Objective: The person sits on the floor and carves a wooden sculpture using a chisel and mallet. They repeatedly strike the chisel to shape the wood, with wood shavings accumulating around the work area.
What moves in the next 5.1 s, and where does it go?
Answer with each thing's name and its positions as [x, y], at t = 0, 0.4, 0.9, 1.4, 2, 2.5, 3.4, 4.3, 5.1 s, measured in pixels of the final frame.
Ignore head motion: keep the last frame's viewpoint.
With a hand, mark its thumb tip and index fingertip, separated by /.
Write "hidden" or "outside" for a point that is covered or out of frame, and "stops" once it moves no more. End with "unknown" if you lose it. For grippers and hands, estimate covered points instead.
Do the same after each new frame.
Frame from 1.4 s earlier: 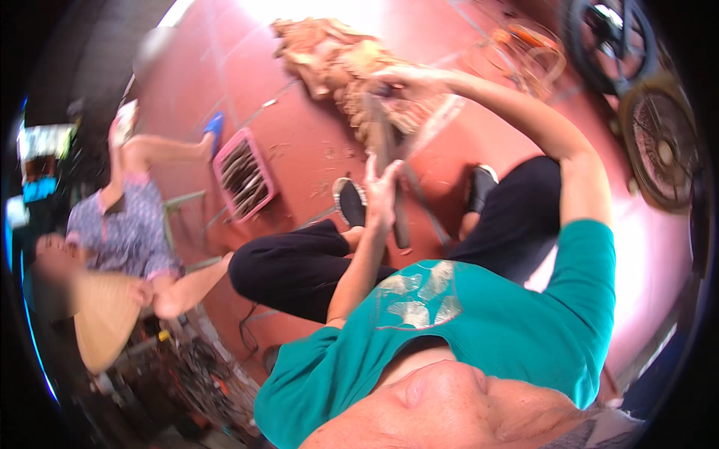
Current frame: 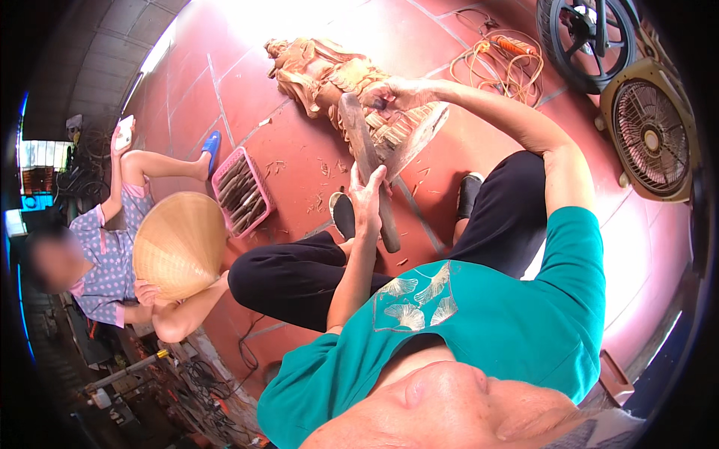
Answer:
wooden mallet club: [370, 171] [349, 154] [343, 151] [361, 159] [357, 152] [349, 153] [362, 153] [360, 165] [368, 159]
dark-handled chisel: [380, 102] [377, 107] [377, 108] [388, 91] [386, 104] [383, 110] [394, 105] [398, 96] [408, 95]
left hand: [382, 167]/[374, 164] [371, 163]/[345, 145] [372, 158]/[342, 145] [378, 160]/[360, 147] [380, 161]/[352, 142] [381, 162]/[352, 148] [383, 164]/[358, 143] [379, 162]/[367, 153] [386, 162]/[372, 149]
right hand: [386, 118]/[374, 111] [385, 119]/[373, 115] [383, 122]/[364, 115] [387, 103]/[384, 95] [393, 116]/[375, 109] [393, 122]/[368, 116] [398, 114]/[384, 108] [396, 106]/[386, 103] [407, 107]/[400, 101]

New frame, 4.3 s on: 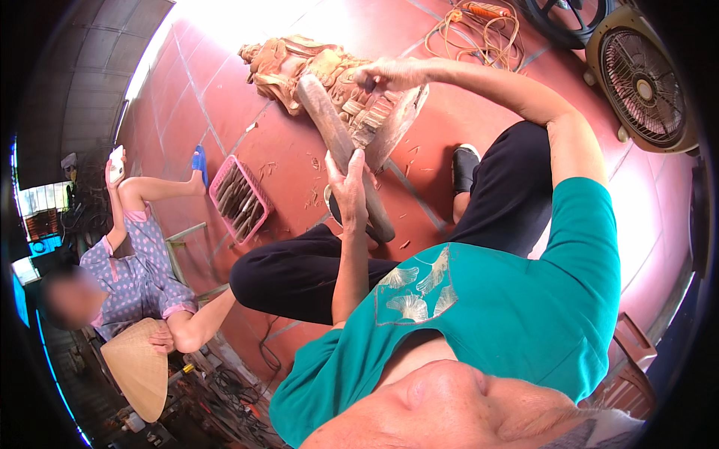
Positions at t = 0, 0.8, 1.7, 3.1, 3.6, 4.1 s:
wooden mallet club: [344, 157] [351, 150] [352, 149] [330, 141] [349, 74] [358, 85]
dark-handled chisel: [373, 81] [383, 79] [381, 90] [400, 70] stops
left hand: [361, 151]/[349, 144] [368, 150]/[353, 139] [374, 153]/[353, 137] [346, 143]/[331, 117] [379, 69]/[356, 31] [381, 80]/[371, 43]
right hand: [373, 92]/[362, 90] [384, 91]/[376, 86] [383, 99]/[371, 92] [394, 74]/[387, 66] stops

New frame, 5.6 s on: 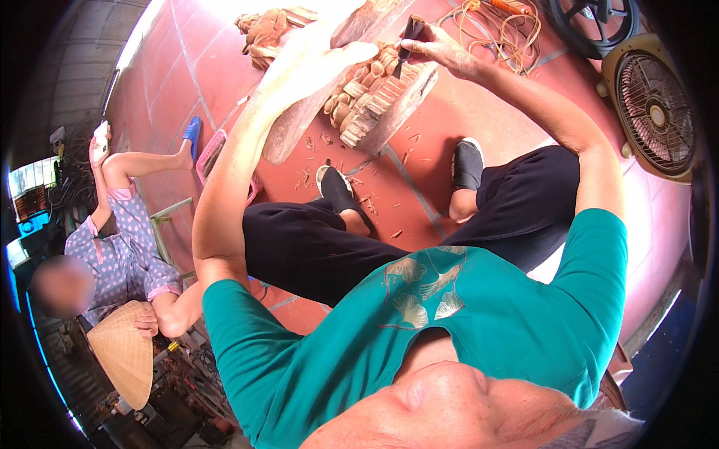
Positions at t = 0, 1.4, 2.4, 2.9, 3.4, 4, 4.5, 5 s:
wooden mallet club: [331, 70] [342, 62] [335, 62] [327, 65] [299, 108] [268, 109] [267, 109] [272, 114]
dark-handled chisel: [407, 46] [406, 50] [395, 50] [408, 52] [386, 59] [386, 66] [390, 65] [406, 60]
left hand: [370, 51]/[356, 4] [371, 58]/[359, 16] [366, 51]/[356, 10] [359, 54]/[344, 13] [313, 60]/[326, 59] [265, 69]/[290, 72] [261, 77]/[288, 78] [270, 76]/[296, 81]
right hand: [401, 42]/[398, 36] [400, 46]/[400, 44] [387, 53]/[386, 39] [403, 43]/[402, 48] [390, 72]/[383, 58] [394, 75]/[384, 69] [395, 70]/[384, 65] [400, 78]/[397, 67]

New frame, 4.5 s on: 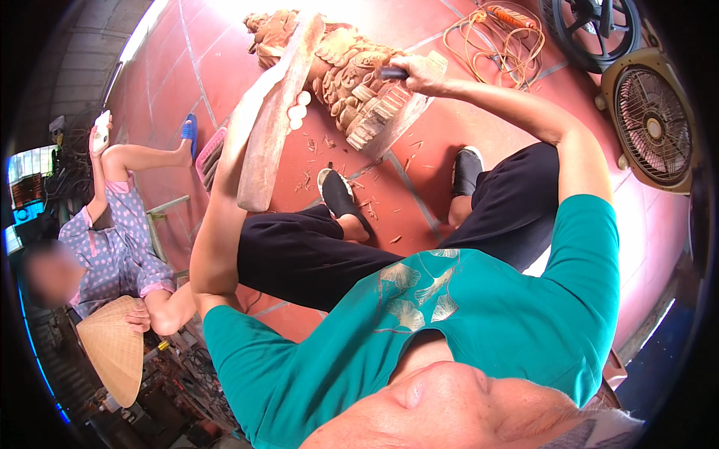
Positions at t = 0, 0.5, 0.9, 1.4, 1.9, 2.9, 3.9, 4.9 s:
wooden mallet club: [280, 109] [284, 114] [282, 116] [282, 117] [278, 120] [279, 119] [288, 121] [338, 82]
dark-handled chisel: [395, 74] [411, 70] [402, 79] [393, 78] [406, 81] [400, 68] [398, 62] [392, 64]
left hand: [276, 76]/[301, 80] [285, 76]/[309, 83] [275, 86]/[304, 80] [285, 75]/[309, 82] [282, 78]/[305, 84] [280, 83]/[305, 84] [297, 76]/[315, 79] [372, 68]/[356, 18]
right hand: [400, 78]/[389, 73] [405, 87]/[402, 76] [403, 91]/[395, 79] [394, 93]/[397, 83] [410, 96]/[403, 89] [386, 65]/[384, 63] [388, 59]/[387, 56] [380, 63]/[379, 57]

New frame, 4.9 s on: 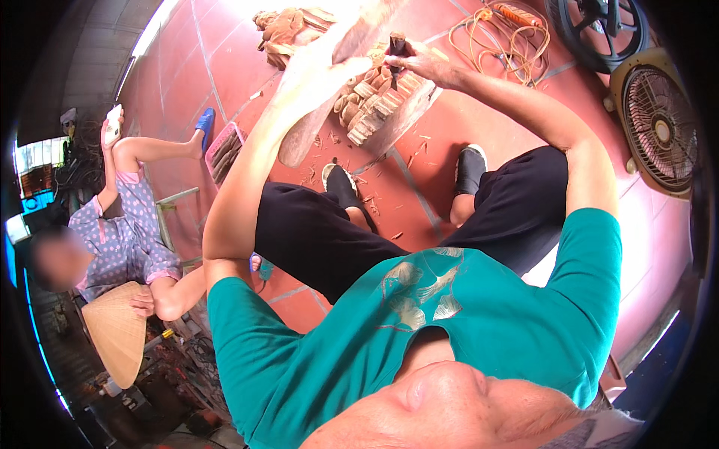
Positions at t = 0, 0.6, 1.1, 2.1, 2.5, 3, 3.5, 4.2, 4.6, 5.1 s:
wooden mallet club: [335, 76] [338, 77] [323, 90] [334, 79] [347, 73] [341, 75] [347, 75] [340, 83] [345, 82] [353, 77]
dark-handled chisel: [395, 59] [399, 58] [406, 55] [400, 62] [408, 57] [402, 59] [404, 57] [412, 61] [407, 63] [405, 65]
left hand: [368, 62]/[354, 13] [364, 73]/[351, 26] [354, 79]/[339, 32] [378, 65]/[362, 16] [375, 68]/[365, 23] [374, 64]/[363, 19] [368, 74]/[362, 30] [367, 79]/[355, 34] [384, 76]/[371, 26] [382, 78]/[376, 33]
right hand: [383, 58]/[382, 52] [387, 54]/[385, 52] [399, 49]/[394, 45] [391, 63]/[388, 56] [400, 54]/[397, 53] [395, 56]/[394, 54] [393, 51]/[393, 58] [403, 57]/[401, 56] stops

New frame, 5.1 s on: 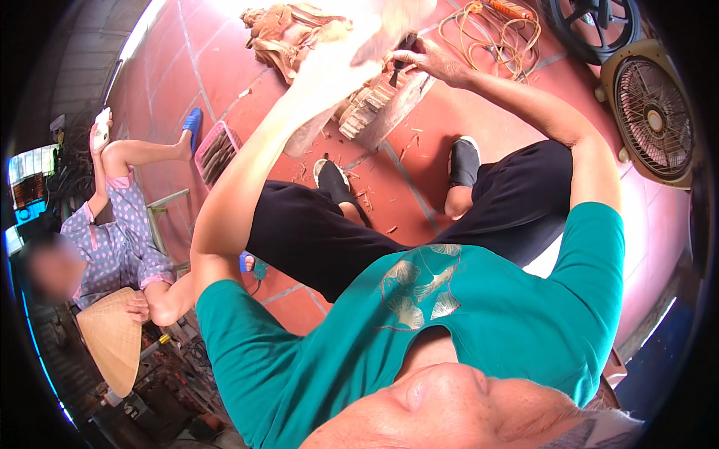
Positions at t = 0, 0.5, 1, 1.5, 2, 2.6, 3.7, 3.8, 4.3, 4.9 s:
wooden mallet club: [351, 67] [334, 71] [341, 75] [345, 74] [349, 74] [323, 72] [367, 144] [374, 151] [381, 147] [381, 147]
dark-handled chisel: [401, 57] [417, 51] [419, 56] [410, 60] [410, 60] [422, 61] [419, 31] [407, 41] [402, 45] [406, 52]
left hand: [379, 68]/[373, 24] [368, 65]/[354, 17] [374, 72]/[367, 22] [378, 69]/[369, 19] [380, 70]/[376, 22] [356, 64]/[340, 21] [368, 136]/[375, 143] [374, 136]/[376, 141] [386, 133]/[384, 136] [388, 135]/[384, 136]
right hand: [397, 52]/[397, 52] [409, 48]/[409, 49] [415, 48]/[411, 51] [403, 62]/[403, 53] [402, 53]/[402, 50] [417, 49]/[415, 58] [399, 34]/[403, 31] [397, 36]/[401, 34] [399, 60]/[397, 52] [407, 68]/[403, 59]

